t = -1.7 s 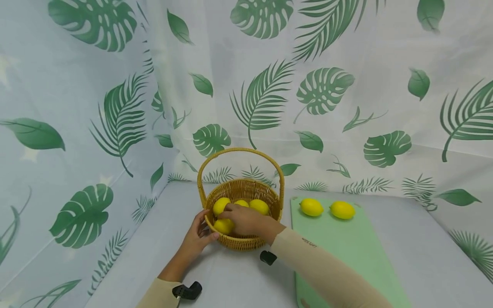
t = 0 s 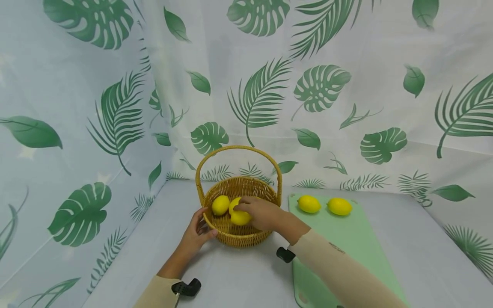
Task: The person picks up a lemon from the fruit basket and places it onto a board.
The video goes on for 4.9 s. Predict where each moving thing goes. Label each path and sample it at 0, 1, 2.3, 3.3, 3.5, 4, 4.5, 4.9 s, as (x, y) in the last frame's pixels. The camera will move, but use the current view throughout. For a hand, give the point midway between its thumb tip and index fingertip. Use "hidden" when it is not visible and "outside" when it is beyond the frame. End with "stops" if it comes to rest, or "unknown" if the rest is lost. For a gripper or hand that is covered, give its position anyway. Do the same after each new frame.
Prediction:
yellow lemon: (241, 217) (258, 215) (283, 213) (302, 221) (304, 222) (311, 227) stops
right hand: (251, 214) (266, 214) (290, 215) (308, 221) (311, 223) (318, 227) stops

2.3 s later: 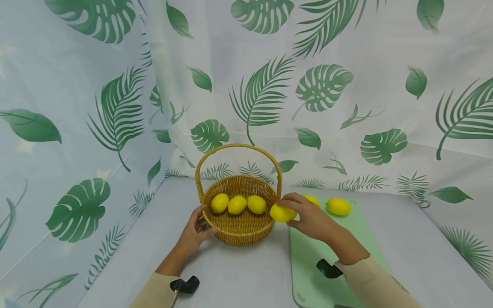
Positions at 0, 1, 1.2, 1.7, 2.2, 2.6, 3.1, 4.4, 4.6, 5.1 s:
yellow lemon: (283, 212) (301, 220) (304, 222) (310, 226) (312, 227) stops
right hand: (290, 214) (308, 221) (311, 222) (317, 227) (319, 228) (319, 228) (318, 228) (316, 227) (316, 227) (312, 224)

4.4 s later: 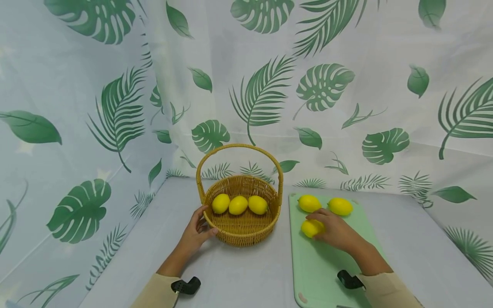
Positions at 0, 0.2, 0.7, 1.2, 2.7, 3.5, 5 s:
right hand: (317, 228) (317, 228) (314, 225) (305, 219) (268, 211) stops

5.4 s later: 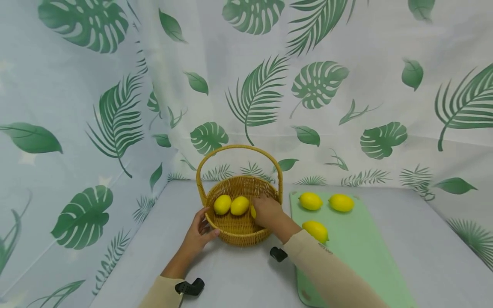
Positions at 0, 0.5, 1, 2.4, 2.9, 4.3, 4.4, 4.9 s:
yellow lemon: (255, 210) (254, 210) (253, 212) (259, 214) (269, 213) (323, 221) (324, 220) (332, 221)
right hand: (263, 210) (261, 208) (260, 208) (267, 210) (276, 209) (331, 215) (332, 217) (340, 219)

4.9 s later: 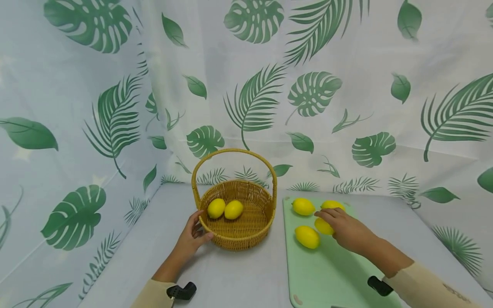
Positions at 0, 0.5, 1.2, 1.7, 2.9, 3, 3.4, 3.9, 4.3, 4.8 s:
yellow lemon: (324, 225) (333, 227) (337, 234) (340, 235) (336, 234) (336, 234) (334, 234) stops
right hand: (332, 223) (341, 227) (345, 232) (347, 233) (340, 233) (339, 232) (333, 229) (337, 230) (336, 230) (332, 228)

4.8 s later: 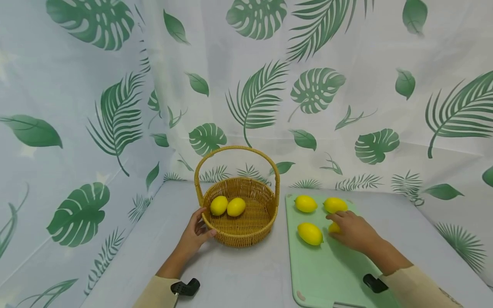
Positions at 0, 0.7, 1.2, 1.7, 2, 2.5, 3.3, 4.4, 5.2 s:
yellow lemon: (310, 234) (310, 234) (309, 229) (307, 226) stops
yellow lemon: (337, 228) (343, 227) (348, 227) stops
right hand: (335, 226) (319, 226) (316, 229) (314, 226) (313, 226) (311, 224) (299, 221) (283, 215) (263, 213)

